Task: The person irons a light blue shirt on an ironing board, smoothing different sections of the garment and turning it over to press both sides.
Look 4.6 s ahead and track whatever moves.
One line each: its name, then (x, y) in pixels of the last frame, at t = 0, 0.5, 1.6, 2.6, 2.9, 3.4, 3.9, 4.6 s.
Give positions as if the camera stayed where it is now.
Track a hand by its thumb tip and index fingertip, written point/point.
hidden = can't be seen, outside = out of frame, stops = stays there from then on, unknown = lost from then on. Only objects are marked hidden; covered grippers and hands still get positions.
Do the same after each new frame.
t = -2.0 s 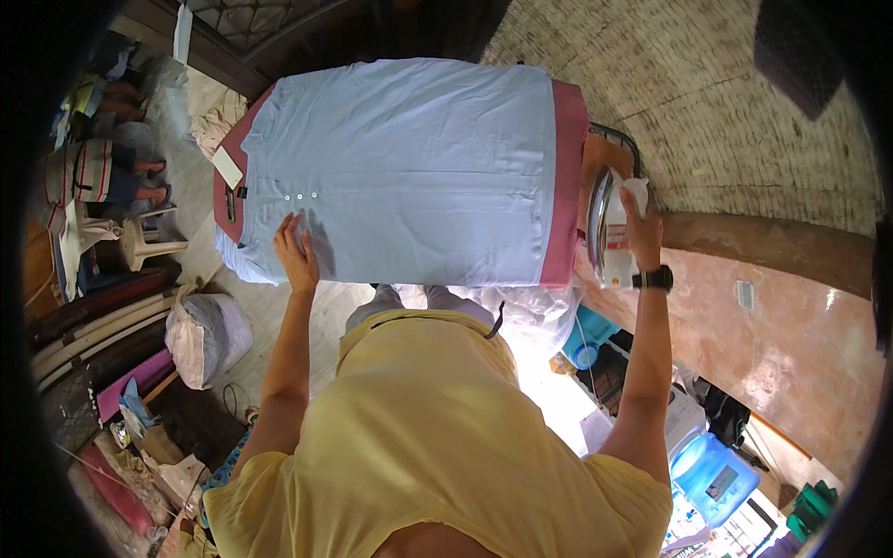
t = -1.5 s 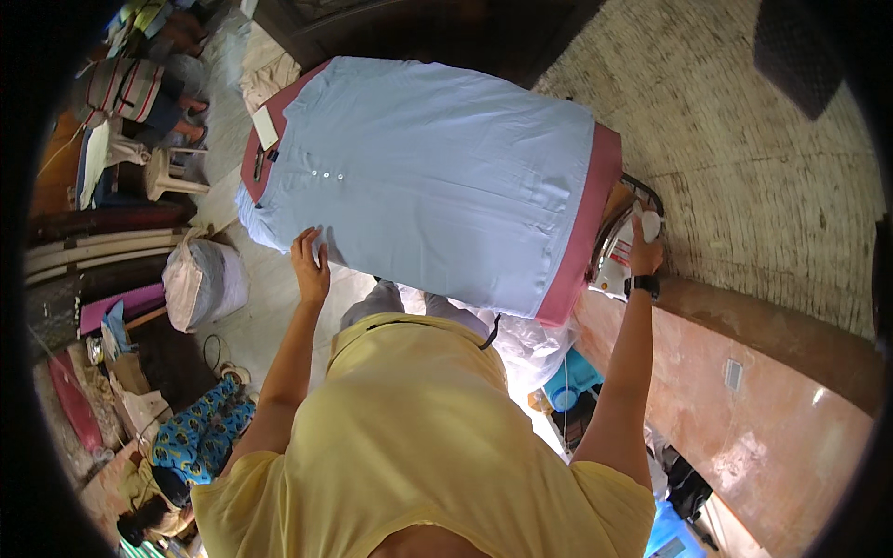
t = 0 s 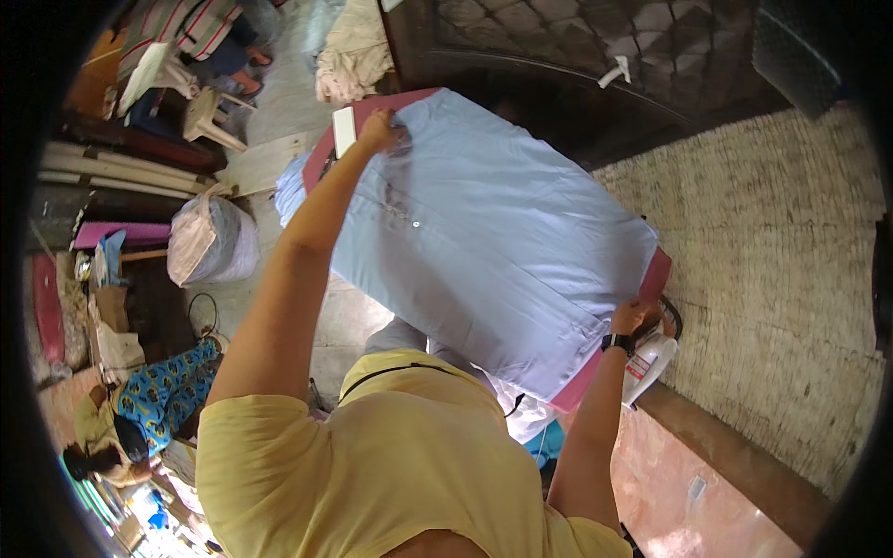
light blue shirt: (474, 237) (494, 241) (490, 228) (495, 232) (496, 235) (499, 233) (503, 235) (504, 242)
left hand: (405, 133)/(396, 110) (398, 109)/(390, 107) (438, 111)/(448, 88) (367, 158)/(372, 138) (364, 154)/(363, 143) (362, 144)/(358, 138) (344, 176)/(333, 172) (328, 220)/(322, 207)
right hand: (630, 294)/(634, 296) (615, 281)/(629, 289) (676, 258)/(676, 263) (565, 353)/(572, 359) (578, 360)/(587, 366) (617, 285)/(624, 287) (585, 331)/(597, 334) (561, 378)/(567, 382)

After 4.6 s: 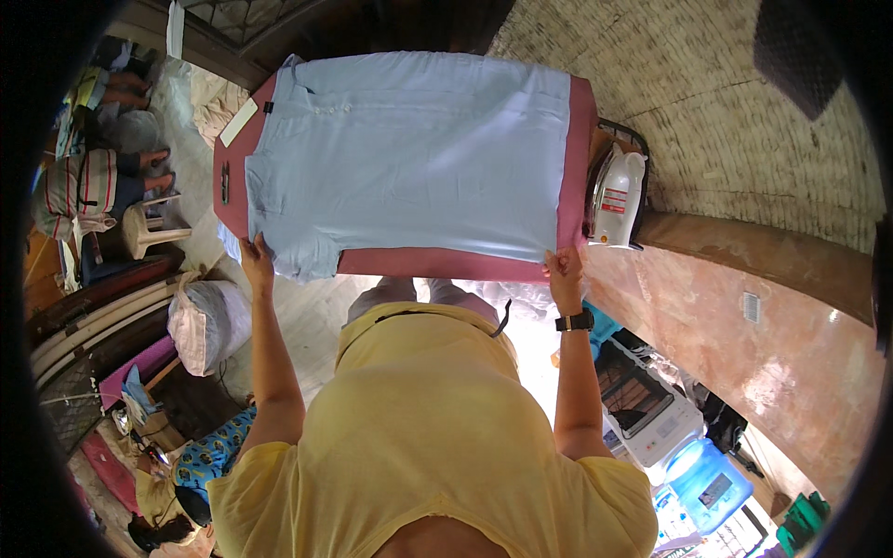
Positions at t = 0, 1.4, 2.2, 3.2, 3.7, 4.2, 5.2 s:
left hand: (258, 236)/(250, 229) (293, 73)/(287, 71) (417, 170)/(423, 158) (528, 268)/(534, 257) (283, 236)/(268, 235) (273, 212)/(260, 211) (284, 150)/(268, 146)
right hand: (545, 253)/(553, 255) (569, 104)/(585, 86) (545, 237)/(558, 240) (550, 186)/(569, 178) (535, 248)/(538, 237) (552, 227)/(575, 221) (565, 185)/(570, 174)

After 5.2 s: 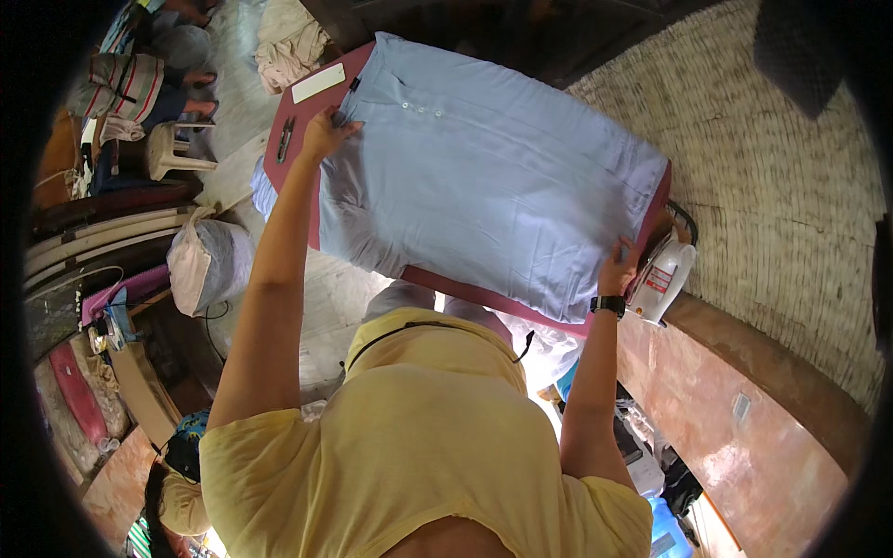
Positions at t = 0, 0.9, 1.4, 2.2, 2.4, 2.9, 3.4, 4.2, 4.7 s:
left hand: (357, 123)/(338, 112) (440, 174)/(450, 160) (501, 211)/(518, 187) (405, 273)/(415, 251) (384, 269)/(398, 254) (445, 169)/(449, 153) (344, 107)/(332, 97) (356, 101)/(350, 95) (366, 109)/(358, 106)
right hand: (616, 247)/(625, 239) (588, 295)/(597, 301) (592, 309)/(598, 310) (570, 312)/(579, 314) (582, 314)/(587, 318) (599, 260)/(626, 275) (538, 226)/(550, 210) (539, 229)/(553, 212) (541, 221)/(555, 204)

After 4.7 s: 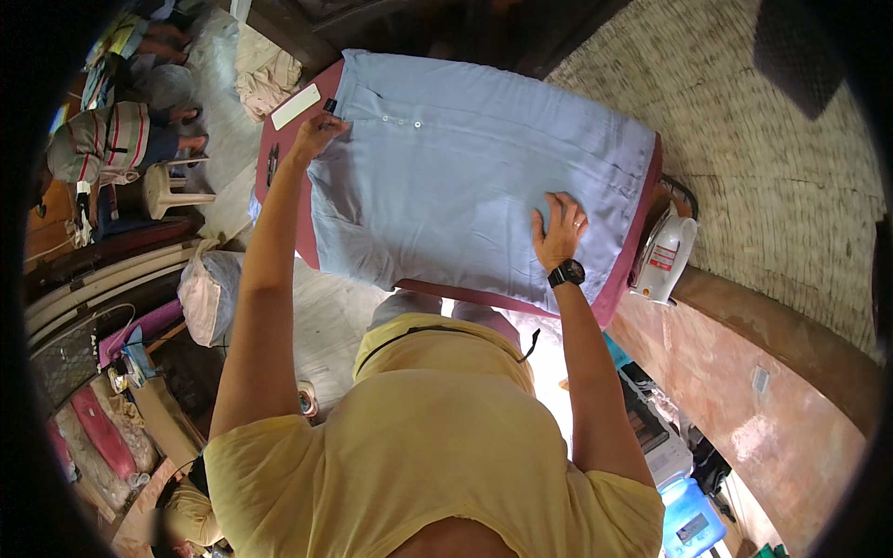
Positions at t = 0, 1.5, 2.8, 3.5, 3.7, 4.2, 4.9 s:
light blue shirt: (477, 179) (471, 178) (488, 186) (512, 193) (514, 190) (514, 176) (488, 187)
white clothes iron: (664, 254) (664, 254) (664, 254) (664, 254) (664, 254) (661, 248) (594, 239)
left hand: (343, 128)/(335, 126) (332, 120)/(321, 118) (495, 245)/(512, 218) (615, 195)/(617, 194) (614, 199)/(625, 193) (600, 263)/(618, 222) (527, 323)/(548, 317)
right hand: (533, 213)/(544, 194) (519, 221)/(547, 191) (574, 296)/(584, 303) (569, 308)/(578, 312) (569, 309)/(581, 313) (671, 236)/(678, 241) (583, 234)/(603, 233)

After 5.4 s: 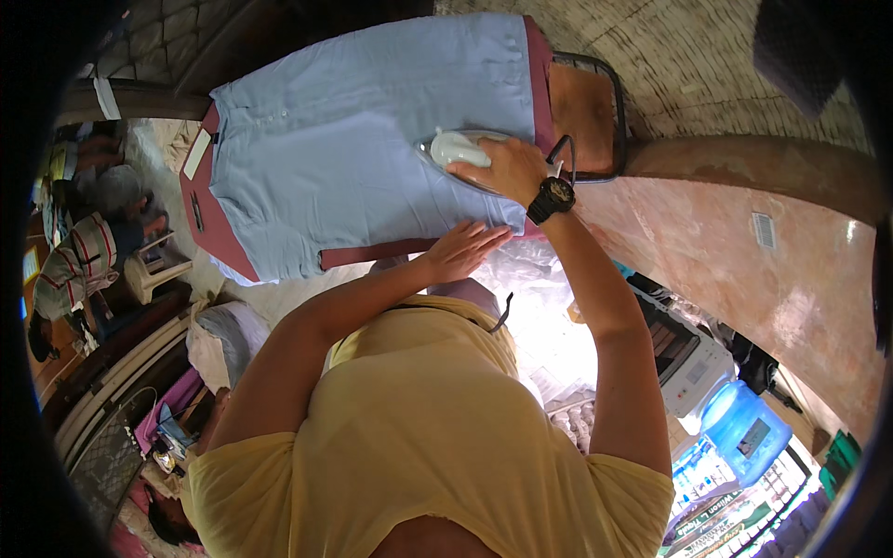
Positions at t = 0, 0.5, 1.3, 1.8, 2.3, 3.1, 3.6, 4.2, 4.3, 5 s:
light blue shirt: (374, 142) (374, 142) (355, 150) (356, 145) (354, 147) (351, 148) (350, 140) (350, 133) (343, 136) (340, 137)
white clothes iron: (467, 158) (513, 230) (496, 164) (405, 201) (395, 220) (353, 239) (365, 225) (331, 215) (299, 207) (266, 178)
left hand: (484, 258)/(507, 235) (431, 251)/(442, 229) (390, 250)/(401, 232) (365, 255)/(361, 244) (308, 241)/(312, 247) (311, 247)/(315, 259) (298, 266)/(290, 286) (241, 206)/(239, 218) (238, 211)/(237, 223) (226, 198)/(218, 185)
right hand: (452, 162)/(479, 144) (505, 217)/(525, 209) (490, 140)/(515, 146) (395, 182)/(422, 183) (390, 243)/(402, 209) (348, 256)/(359, 227) (363, 245)/(377, 213) (328, 228)/(346, 202) (288, 220)/(310, 196) (245, 193)/(273, 171)

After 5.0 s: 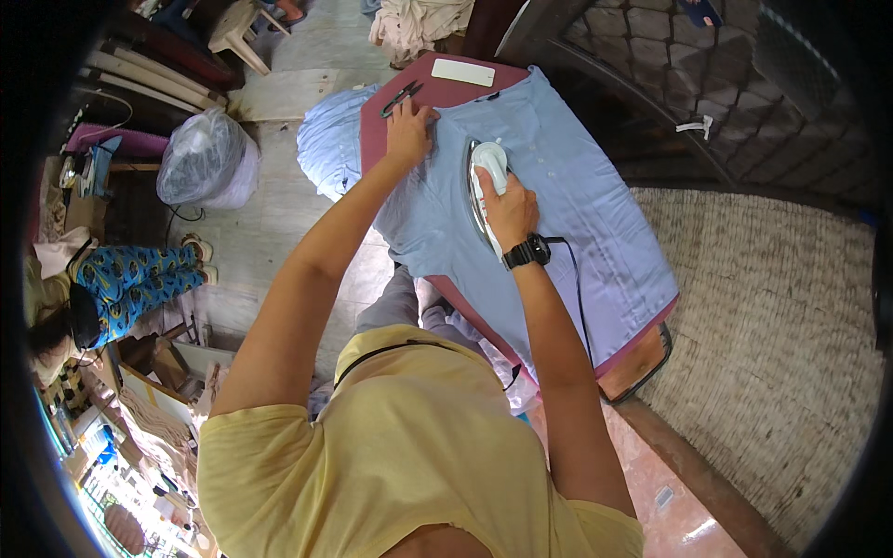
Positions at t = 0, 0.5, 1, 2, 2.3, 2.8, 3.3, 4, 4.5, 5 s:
light blue shirt: (533, 216) (542, 219) (539, 218) (522, 219) (521, 219) (519, 222) (514, 222) (518, 219) stops
white clothes iron: (491, 188) (492, 218) (509, 177) (487, 156) (484, 154) (468, 147) (460, 152) (429, 160) (418, 155) (481, 240)
left hand: (421, 126)/(433, 109) (488, 130)/(484, 120) (486, 119)/(477, 111) (441, 122)/(426, 108) (441, 121)/(423, 116) (422, 108)/(411, 111) (403, 153)/(394, 156) (398, 175)/(382, 169) (394, 172)/(361, 157) (393, 168)/(361, 155)
right hand: (473, 176)/(495, 186) (483, 199)/(497, 217) (506, 152)/(518, 175) (475, 134)/(498, 152) (473, 133)/(493, 148) (451, 135)/(479, 145) (441, 149)/(464, 148) (412, 160)/(436, 150) (399, 153)/(423, 148) (469, 239)/(491, 240)

